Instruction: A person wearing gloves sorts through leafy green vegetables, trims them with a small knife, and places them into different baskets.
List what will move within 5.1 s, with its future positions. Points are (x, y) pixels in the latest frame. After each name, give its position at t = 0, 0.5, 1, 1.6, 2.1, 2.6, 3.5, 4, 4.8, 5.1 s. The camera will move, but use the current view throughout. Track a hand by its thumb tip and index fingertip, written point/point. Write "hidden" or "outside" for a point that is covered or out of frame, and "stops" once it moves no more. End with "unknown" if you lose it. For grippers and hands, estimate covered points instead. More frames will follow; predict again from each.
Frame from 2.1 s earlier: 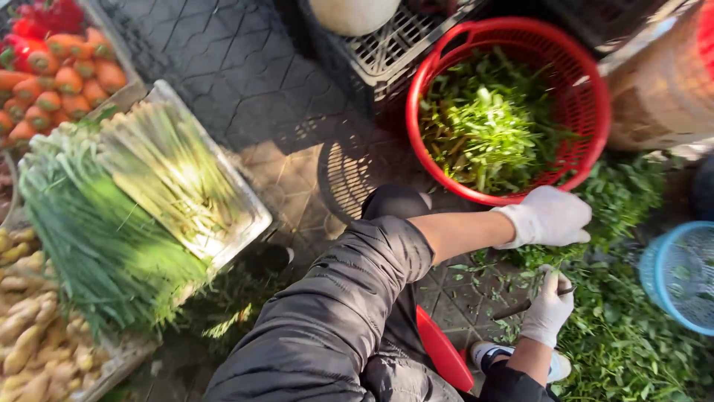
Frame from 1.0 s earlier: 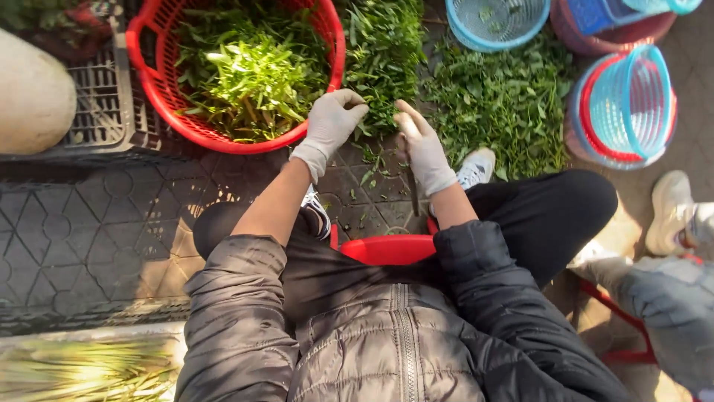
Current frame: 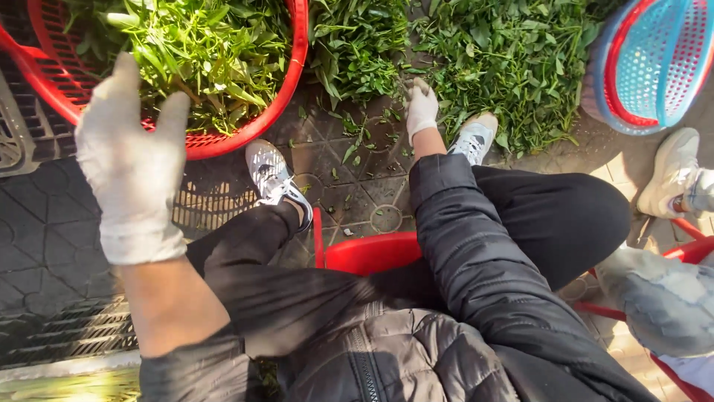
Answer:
small dark knife: (411, 89) (397, 100) (399, 149) (389, 177) (388, 173) (401, 140) (412, 139) (408, 146) (383, 134) (378, 131)
leafy green sprig: hidden (360, 97) (357, 139) (360, 145) hidden hidden hidden hidden hidden hidden
leafy green sprig: hidden hidden hidden hidden hidden hidden (361, 107) (380, 109) hidden hidden
left hand: (177, 94)/(119, 54) (291, 94)/(253, 52) (346, 119)/(325, 140) (367, 122)/(370, 118) (187, 73)/(139, 71) (254, 128)/(222, 92) (362, 103)/(354, 88) (386, 117)/(383, 108) (193, 80)/(133, 55) (236, 108)/(191, 99)
right hand: (416, 87)/(415, 77) (378, 99)/(375, 91) (380, 117)/(375, 109) (378, 113)/(373, 100) (395, 136)/(386, 136) (401, 106)/(402, 108) (443, 96)/(394, 86) (457, 79)/(438, 69) (402, 114)/(406, 109) (371, 111)/(374, 119)

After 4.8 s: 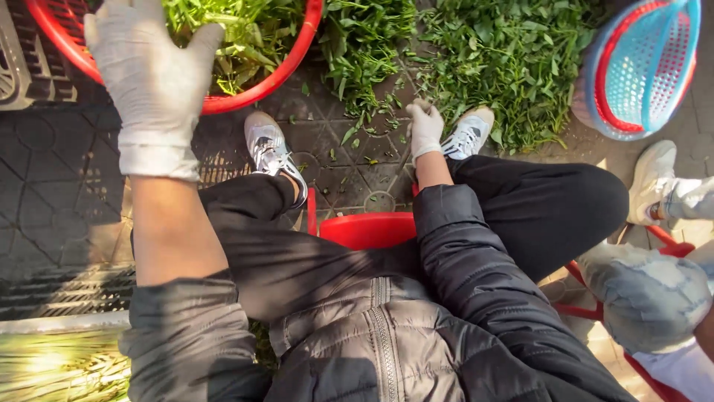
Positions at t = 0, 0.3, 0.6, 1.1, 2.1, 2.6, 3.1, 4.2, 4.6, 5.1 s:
small dark knife: (391, 123) (384, 121) (405, 102) (423, 125) (405, 134) (393, 121) (389, 97) (409, 125) (413, 77) (370, 106)
leafy green sprig: hidden hidden (367, 89) (386, 89) (373, 117) hidden hidden hidden hidden hidden
leafy green sprig: hidden hidden hidden hidden hidden hidden (362, 104) (377, 102) (372, 105) outside
left hand: (222, 32)/outside (265, 62)/(222, 46) (323, 55)/(295, 26) (381, 86)/(381, 83) (370, 111)/(354, 119) (236, 47)/(195, 45) (294, 50)/(264, 61) (385, 92)/(376, 89) (376, 88)/(364, 98) (182, 6)/outside
right hand: (410, 105)/(414, 101) (380, 100)/(381, 110) (387, 99)/(387, 104) (420, 74)/(403, 71) (450, 58)/(434, 75) (392, 108)/(390, 98) (380, 103)/(379, 102) (450, 57)/(443, 55) (401, 77)/(406, 76) (371, 114)/(370, 103)

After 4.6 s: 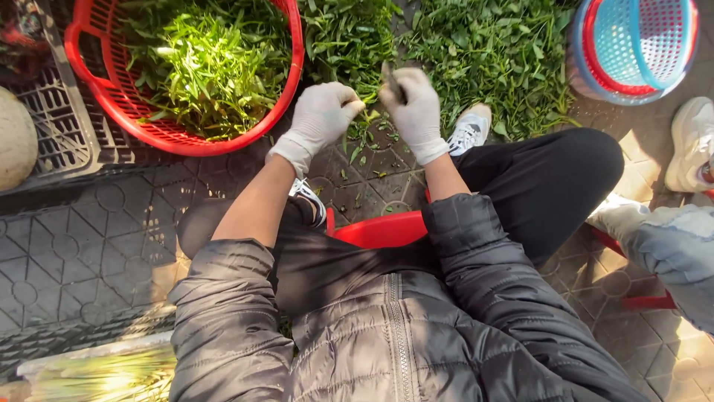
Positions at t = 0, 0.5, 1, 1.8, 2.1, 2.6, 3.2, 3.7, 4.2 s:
small dark knife: (394, 86) (375, 127) (388, 106) (396, 141) (417, 124) (411, 102) (411, 85) (416, 134) (419, 124)
leafy green sprig: (363, 118) (170, 57) hidden hidden hidden hidden hidden hidden hidden
leafy green sprig: hidden hidden (363, 112) (367, 94) (323, 87) hidden hidden hidden hidden
leafy green sprig: hidden hidden hidden hidden hidden hidden (363, 93) (367, 89) (320, 70)
left hand: (363, 103)/(355, 114) (192, 67)/(175, 60) (211, 31)/(191, 38) (367, 97)/(360, 96) (301, 84)/(298, 103) (272, 105)/(251, 74) (335, 78)/(323, 86) (362, 93)/(359, 92) (300, 81)/(296, 99)
right hand: (383, 88)/(388, 87) (377, 133)/(375, 125) (378, 107)/(374, 108) (381, 93)/(375, 77) (452, 59)/(439, 63) (405, 104)/(405, 93) (387, 100)/(392, 98) (419, 71)/(399, 78) (452, 64)/(441, 77)

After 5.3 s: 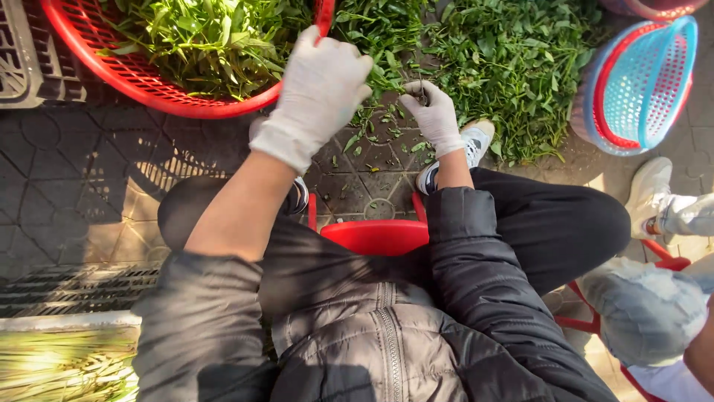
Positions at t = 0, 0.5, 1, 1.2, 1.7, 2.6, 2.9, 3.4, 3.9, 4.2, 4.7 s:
small dark knife: (423, 97) (425, 138) (410, 138) (408, 153) (435, 130) hidden hidden (412, 137) (409, 122) (407, 137) (413, 142)
leafy green sprig: (386, 84) (392, 84) (407, 77) (419, 88) (394, 107) hidden hidden hidden hidden hidden hidden
leafy green sprig: hidden hidden hidden hidden hidden hidden hidden (378, 85) (353, 50) (392, 55) (440, 82)
left hand: (374, 88)/(357, 76) (383, 85)/(370, 80) (400, 97)/(390, 96) (414, 100)/(403, 103) (398, 103)/(399, 116) (188, 1)/(177, 0) outside (403, 35)/(402, 37) (367, 41)/(368, 34) (390, 47)/(391, 45) (434, 83)/(439, 64)
right hand: (403, 96)/(404, 91) (439, 87)/(416, 76) (422, 82)/(428, 63) (443, 75)/(438, 67) (450, 71)/(431, 62) (340, 154)/(340, 142) (362, 124)/(351, 116) (400, 78)/(388, 89) (422, 70)/(412, 48) (416, 79)/(425, 41) (467, 76)/(458, 61)

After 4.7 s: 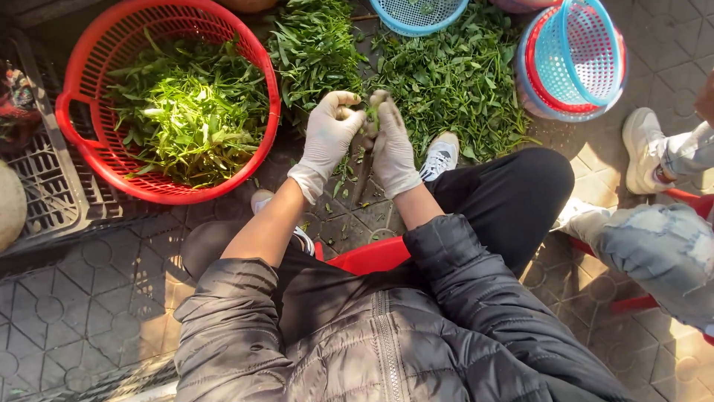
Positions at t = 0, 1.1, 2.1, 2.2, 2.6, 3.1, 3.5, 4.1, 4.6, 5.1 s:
small dark knife: (366, 165) (368, 135) (373, 176) (363, 175) (377, 167) (364, 156) (372, 176) (374, 158) (350, 136) (365, 133)
leafy green sprig: hidden hidden (330, 147) (330, 151) (341, 156) (321, 148) (322, 145) (328, 145) (312, 144) hidden
left hand: (364, 114)/(362, 99) (227, 127)/(198, 101) (332, 132)/(331, 134) (337, 135)/(338, 137) (346, 139)/(348, 144) (325, 135)/(328, 134) (318, 131)/(319, 130) (325, 122)/(328, 124) (306, 123)/(304, 125) unknown
right hand: (384, 100)/(377, 92) (361, 139)/(365, 143) (351, 116)/(346, 106) (342, 122)/(341, 116) (376, 92)/(365, 92) (341, 117)/(346, 112) (339, 121)/(336, 110) (355, 117)/(350, 110) (338, 126)/(342, 130) (366, 140)/(362, 137)

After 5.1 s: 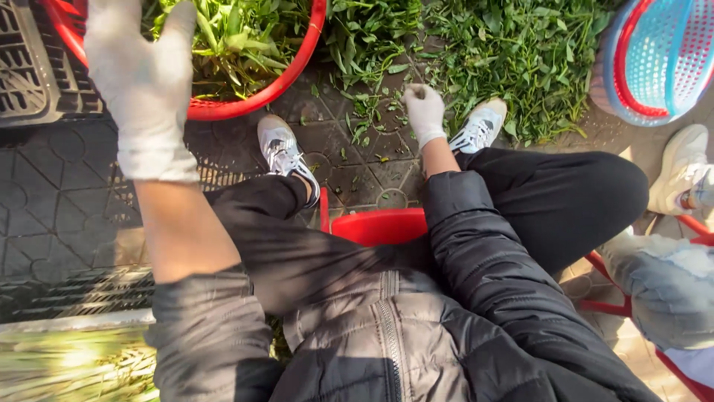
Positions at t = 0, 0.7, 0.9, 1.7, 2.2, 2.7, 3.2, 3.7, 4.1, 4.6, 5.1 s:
small dark knife: (418, 89) (426, 83) (421, 111) (396, 145) (403, 93) (396, 137) (430, 96) (397, 110) (433, 72) (434, 141) (412, 145)
leafy green sprig: hidden hidden (384, 90) (375, 106) hidden hidden hidden hidden hidden hidden hidden
leafy green sprig: hidden hidden hidden hidden hidden hidden hidden (385, 69) (390, 49) (403, 68) (400, 95)
right hand: (410, 92)/(406, 87) (403, 78)/(409, 74) (405, 71)/(418, 66) (405, 70)/(394, 69) (394, 87)/(390, 80) (413, 79)/(397, 79) (424, 82)/(425, 80) (403, 56)/(404, 56) (416, 55)/(416, 53) (450, 65)/(426, 57) (416, 72)/(412, 61)

